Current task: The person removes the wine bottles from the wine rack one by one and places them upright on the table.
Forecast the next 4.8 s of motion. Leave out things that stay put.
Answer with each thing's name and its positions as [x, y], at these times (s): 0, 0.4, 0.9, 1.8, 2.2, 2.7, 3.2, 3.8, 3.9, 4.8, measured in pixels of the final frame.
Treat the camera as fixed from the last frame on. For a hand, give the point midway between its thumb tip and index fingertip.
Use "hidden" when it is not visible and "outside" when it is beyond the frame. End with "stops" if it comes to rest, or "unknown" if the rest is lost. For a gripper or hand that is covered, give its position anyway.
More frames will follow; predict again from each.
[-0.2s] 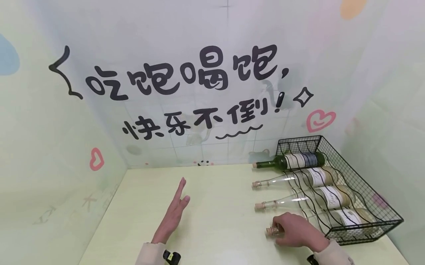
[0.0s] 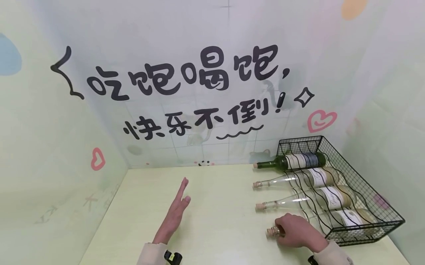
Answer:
clear corked wine bottle: [331, 222] [330, 222] [324, 223] [312, 224] [309, 225] [303, 227] [298, 229] [295, 221] [296, 218] [278, 204]
left hand: [181, 187] [182, 187] [186, 188] [199, 194] [203, 194] [206, 194] [209, 194] [214, 193] [215, 193] [239, 192]
right hand: [277, 236] [277, 235] [272, 235] [258, 230] [256, 230] [248, 230] [245, 234] [250, 218] [252, 215] [267, 180]

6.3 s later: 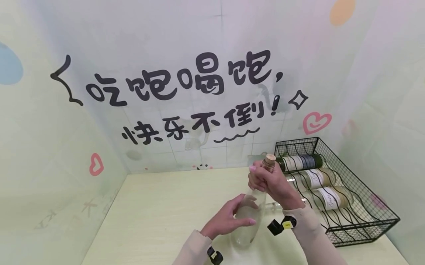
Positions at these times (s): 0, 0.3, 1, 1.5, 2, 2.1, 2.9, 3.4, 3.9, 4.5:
clear corked wine bottle: [252, 209] [248, 208] [238, 201] [228, 192] [212, 184] [209, 184] [187, 180] [177, 180] [167, 173] [155, 166]
left hand: [251, 209] [247, 209] [236, 203] [226, 194] [210, 187] [207, 185] [185, 183] [175, 183] [165, 175] [152, 165]
right hand: [251, 174] [243, 175] [229, 180] [241, 183] [263, 184] [268, 185] [301, 201] [304, 204] stops

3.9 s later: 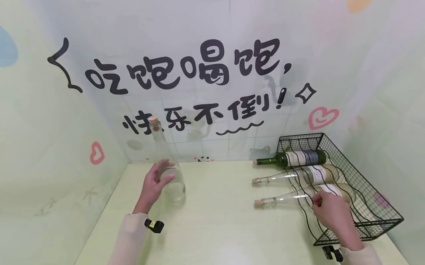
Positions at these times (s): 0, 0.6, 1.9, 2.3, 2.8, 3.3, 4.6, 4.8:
clear corked wine bottle: [168, 166] [156, 157] [145, 161] stops
left hand: [166, 167] [152, 156] [143, 161] [145, 161] stops
right hand: [308, 203] [308, 204] [308, 204] [307, 204] [307, 204] [306, 203] [269, 188] [265, 190]

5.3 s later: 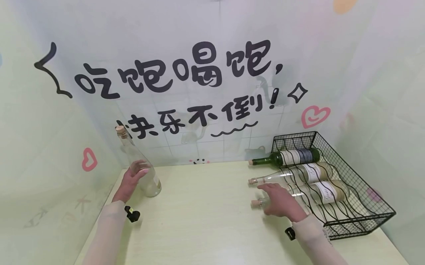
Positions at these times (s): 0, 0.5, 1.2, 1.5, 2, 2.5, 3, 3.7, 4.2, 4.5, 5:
clear corked wine bottle: [307, 194] [307, 194] [307, 194] [307, 195] [304, 196] [299, 197] [295, 198] [290, 199] [282, 199] [279, 198] [276, 196]
right hand: [258, 199] [260, 203] [262, 205] [262, 206] [260, 206] [255, 207] [250, 207] [245, 208] [238, 207] [238, 206] [236, 200]

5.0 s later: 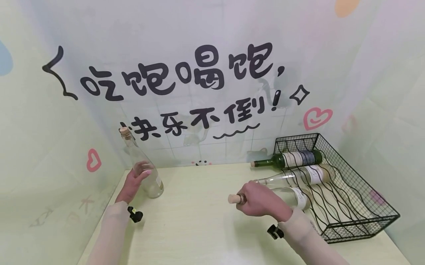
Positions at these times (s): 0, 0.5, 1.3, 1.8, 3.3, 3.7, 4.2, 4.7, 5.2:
clear corked wine bottle: [279, 198] [272, 194] [269, 195] [263, 191] [243, 185] [240, 184] [234, 186] [228, 187] [218, 189]
left hand: [145, 166] [145, 165] [145, 164] [141, 164] [133, 176] [142, 178] [165, 179] [182, 179] [200, 182]
right hand: [239, 202] [245, 192] [260, 178] [267, 164] [251, 152] [247, 151] [238, 151] [229, 153] [215, 156]

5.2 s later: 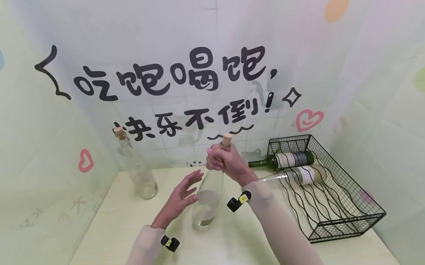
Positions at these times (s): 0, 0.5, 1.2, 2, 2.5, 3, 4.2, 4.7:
clear corked wine bottle: [211, 188] [208, 191] [207, 192] [202, 191] [190, 186] [179, 182] [149, 179] [138, 181]
left hand: [194, 182] [206, 190] [206, 190] [200, 189] [188, 187] [176, 184] [148, 181] [136, 181]
right hand: [209, 156] [201, 160] [198, 164] [188, 164] [203, 163] [218, 162] [266, 169] [286, 181]

